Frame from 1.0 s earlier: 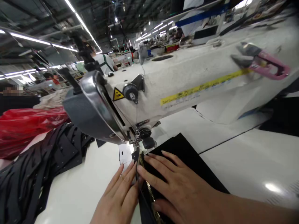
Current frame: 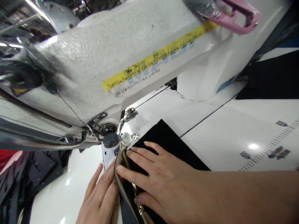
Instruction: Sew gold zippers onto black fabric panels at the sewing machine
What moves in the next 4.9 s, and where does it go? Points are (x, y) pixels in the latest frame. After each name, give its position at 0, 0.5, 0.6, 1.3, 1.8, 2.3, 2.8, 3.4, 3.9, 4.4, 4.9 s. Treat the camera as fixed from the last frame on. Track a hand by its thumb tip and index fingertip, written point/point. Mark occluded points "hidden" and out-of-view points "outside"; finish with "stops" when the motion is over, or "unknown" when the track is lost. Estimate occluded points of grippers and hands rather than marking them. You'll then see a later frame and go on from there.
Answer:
black fabric panel with gold zipper: (167, 159) (168, 159) (168, 159) (165, 168) (155, 158) (154, 145) (152, 147) (153, 146) (150, 151) (150, 161) (152, 149)
black slotted zipper facing strip: (123, 194) (123, 196) (123, 196) (132, 197) (130, 185) (129, 171) (129, 173) (127, 171) (127, 180) (127, 188) (129, 177)
left hand: (115, 199)/(126, 173) (118, 201)/(126, 175) (118, 201)/(127, 175) (115, 195)/(125, 174) (113, 187)/(125, 168) (116, 174)/(125, 158) (114, 173)/(124, 158) (109, 171)/(121, 157) (112, 173)/(123, 161) (115, 189)/(128, 173) (120, 177)/(129, 166)

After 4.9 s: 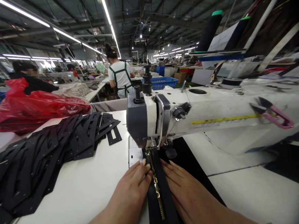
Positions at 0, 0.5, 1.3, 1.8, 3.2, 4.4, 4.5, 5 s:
black fabric panel with gold zipper: (185, 171) (181, 161) (176, 167) (179, 172) (179, 152) (178, 146) stops
black slotted zipper facing strip: (156, 185) (153, 170) (154, 167) (155, 167) (154, 158) (151, 154) stops
left hand: (149, 181)/(158, 175) (147, 165)/(153, 162) (146, 177)/(155, 170) (144, 178)/(155, 172) (145, 163)/(151, 162) (145, 158)/(149, 161) stops
right hand: (170, 191)/(151, 172) (163, 171)/(147, 161) (158, 159)/(154, 163) unknown

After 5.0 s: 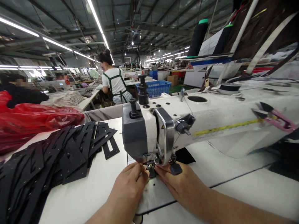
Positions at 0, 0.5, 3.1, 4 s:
black fabric panel with gold zipper: (182, 156) (181, 155) (198, 205) (193, 216)
black slotted zipper facing strip: (151, 168) (150, 167) (171, 167) (180, 160)
left hand: (148, 176)/(151, 177) (145, 174)/(148, 179) (158, 197)/(160, 192) (151, 181)/(152, 176)
right hand: (160, 171)/(150, 171) (158, 170)/(151, 173) (179, 147)/(177, 146) (162, 175)/(155, 173)

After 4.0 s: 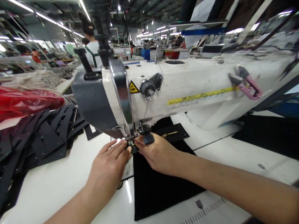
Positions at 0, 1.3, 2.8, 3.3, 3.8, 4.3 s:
black fabric panel with gold zipper: (164, 177) (161, 165) (159, 166) (147, 177) (151, 188) (147, 188)
black slotted zipper facing strip: (159, 136) (156, 134) (158, 131) (157, 149) (153, 164) (147, 182)
left hand: (129, 154)/(132, 151) (126, 147)/(128, 151) (126, 147)/(129, 150) (121, 160)/(127, 159) (117, 193)/(127, 178) (129, 191)/(136, 169)
right hand: (141, 149)/(135, 148) (138, 147)/(134, 151) (136, 146)/(134, 150) (154, 173)/(149, 148) (190, 193)/(165, 177) (174, 200)/(158, 191)

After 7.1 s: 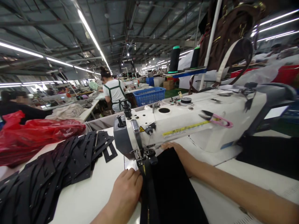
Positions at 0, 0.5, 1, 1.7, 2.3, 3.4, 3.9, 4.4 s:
black fabric panel with gold zipper: (169, 190) (168, 193) (170, 198) (180, 198) (170, 194) (171, 203) (176, 198) (174, 192)
black slotted zipper facing strip: (149, 199) (150, 201) (149, 202) (156, 201) (150, 196) (151, 203) (152, 198) (153, 202)
left hand: (138, 180)/(143, 183) (137, 181)/(144, 179) (136, 186)/(142, 189) (136, 188)/(144, 182) (138, 182)/(144, 185) (143, 181)/(148, 177) (140, 178)/(146, 173) (143, 194)/(150, 188)
right hand: (161, 154)/(160, 149) (166, 146)/(164, 155) (169, 152)/(172, 159) (164, 155)/(164, 155) (157, 167)/(154, 166) (152, 176)/(145, 169) (150, 172)/(142, 167) (158, 197)/(147, 181)

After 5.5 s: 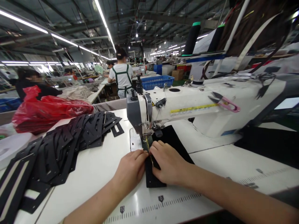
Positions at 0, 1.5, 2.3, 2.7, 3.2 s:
left hand: (143, 162)/(150, 157) (147, 181)/(155, 172) (156, 178)/(151, 162) (147, 170)/(151, 161) (148, 164)/(152, 155)
right hand: (154, 165)/(151, 159) (161, 193)/(154, 186) (159, 170)/(151, 156) (162, 178)/(155, 175) (160, 180)/(156, 175)

